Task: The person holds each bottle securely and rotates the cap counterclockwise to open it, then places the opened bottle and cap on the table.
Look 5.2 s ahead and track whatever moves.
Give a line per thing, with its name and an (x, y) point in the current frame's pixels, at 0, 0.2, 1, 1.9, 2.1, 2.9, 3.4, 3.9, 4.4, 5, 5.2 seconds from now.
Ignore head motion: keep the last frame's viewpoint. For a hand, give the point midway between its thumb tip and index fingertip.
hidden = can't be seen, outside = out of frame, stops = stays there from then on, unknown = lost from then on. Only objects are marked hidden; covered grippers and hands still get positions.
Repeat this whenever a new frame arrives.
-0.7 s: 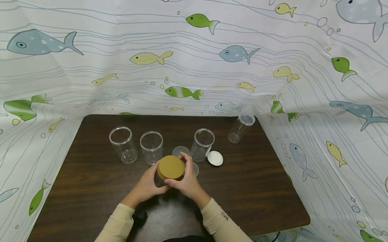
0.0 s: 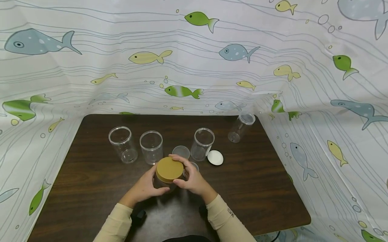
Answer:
mustard yellow screw lid: (170, 169) (170, 169) (168, 165) (167, 166) (169, 166) (181, 156) (185, 159) (185, 162) stops
short clear plastic jar: (168, 181) (168, 181) (166, 177) (165, 177) (166, 177) (165, 174) (160, 172) stops
left hand: (164, 176) (165, 176) (162, 173) (163, 174) (164, 175) (161, 174) (157, 173) (153, 173) stops
right hand: (169, 170) (168, 171) (163, 168) (163, 170) (166, 169) (181, 161) (185, 159) (183, 159) (184, 163) stops

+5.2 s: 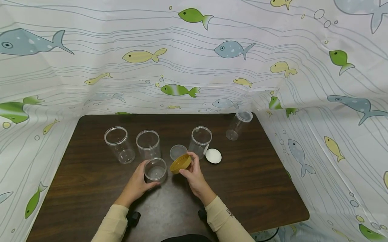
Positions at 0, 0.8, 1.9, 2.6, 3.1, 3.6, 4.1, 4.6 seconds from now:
mustard yellow screw lid: (181, 163) (182, 164) (184, 165) (185, 165) (187, 166) (191, 166) (194, 166) (195, 167)
left hand: (150, 173) (146, 173) (137, 164) (152, 161) (170, 149) (186, 139) (195, 131) (212, 122)
right hand: (180, 163) (183, 166) (183, 172) (184, 173) (186, 174) (189, 174) (192, 173) (193, 174)

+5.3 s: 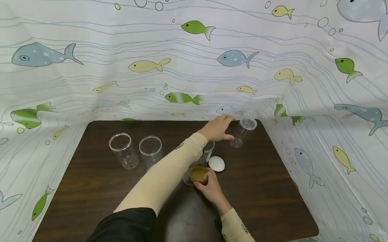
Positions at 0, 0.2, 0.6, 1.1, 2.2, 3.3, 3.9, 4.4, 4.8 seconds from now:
mustard yellow screw lid: (199, 175) (201, 173) (203, 173) (207, 176) (208, 179) (204, 178) stops
tall clear plastic jar: (242, 134) (242, 134) (242, 134) (242, 134) (241, 135) (230, 119) (194, 124) (174, 124) (169, 131)
translucent plastic screw lid: (248, 123) (248, 123) (248, 123) (248, 123) (245, 126) (233, 100) (189, 98) (172, 102) (161, 106)
left hand: (233, 128) (235, 129) (243, 130) (249, 129) (244, 127) (232, 98) (188, 96) (168, 100) (156, 102)

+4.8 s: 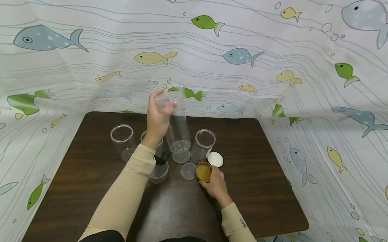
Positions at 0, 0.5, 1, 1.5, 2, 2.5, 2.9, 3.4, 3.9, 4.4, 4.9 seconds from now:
tall clear plastic jar: (176, 125) (172, 128) (172, 127) (172, 128) (172, 128) (171, 128) (171, 129) (173, 133) (173, 137) (173, 139) (172, 144)
translucent plastic screw lid: (169, 100) (168, 106) (168, 112) (167, 113) (166, 113) (165, 113) (166, 113) (168, 118) (165, 120) (164, 122) (164, 129)
left hand: (164, 96) (167, 104) (169, 109) (168, 109) (167, 108) (165, 108) (166, 109) (167, 113) (165, 116) (164, 119) (167, 129)
right hand: (203, 176) (202, 175) (202, 175) (204, 174) (207, 176) (206, 175) (196, 163) (183, 150) (173, 145) (172, 146) (171, 152)

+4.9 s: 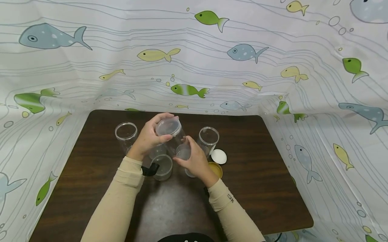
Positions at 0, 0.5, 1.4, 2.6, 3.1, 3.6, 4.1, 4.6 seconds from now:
tall clear plastic jar: (176, 141) (176, 141) (177, 141) (178, 142) (180, 142) (174, 149) (176, 147) (177, 146)
translucent plastic screw lid: (168, 127) (168, 126) (172, 126) (171, 126) (177, 126) (167, 135) (171, 133) (173, 130)
left hand: (170, 126) (169, 124) (164, 121) (169, 124) (157, 122) (164, 127) (167, 128) (167, 129)
right hand: (174, 150) (174, 150) (176, 151) (177, 151) (178, 152) (173, 160) (175, 158) (176, 156)

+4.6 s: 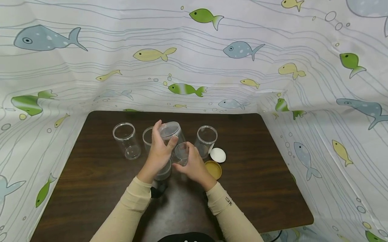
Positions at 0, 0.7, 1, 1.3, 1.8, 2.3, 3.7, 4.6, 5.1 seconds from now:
translucent plastic screw lid: (169, 130) (164, 136) (166, 137) (167, 135) (165, 135) (169, 132) (170, 135) (168, 136) (167, 138)
left hand: (163, 128) (153, 123) (156, 128) (163, 130) (164, 131) (157, 127) (169, 133) (167, 134) (167, 138)

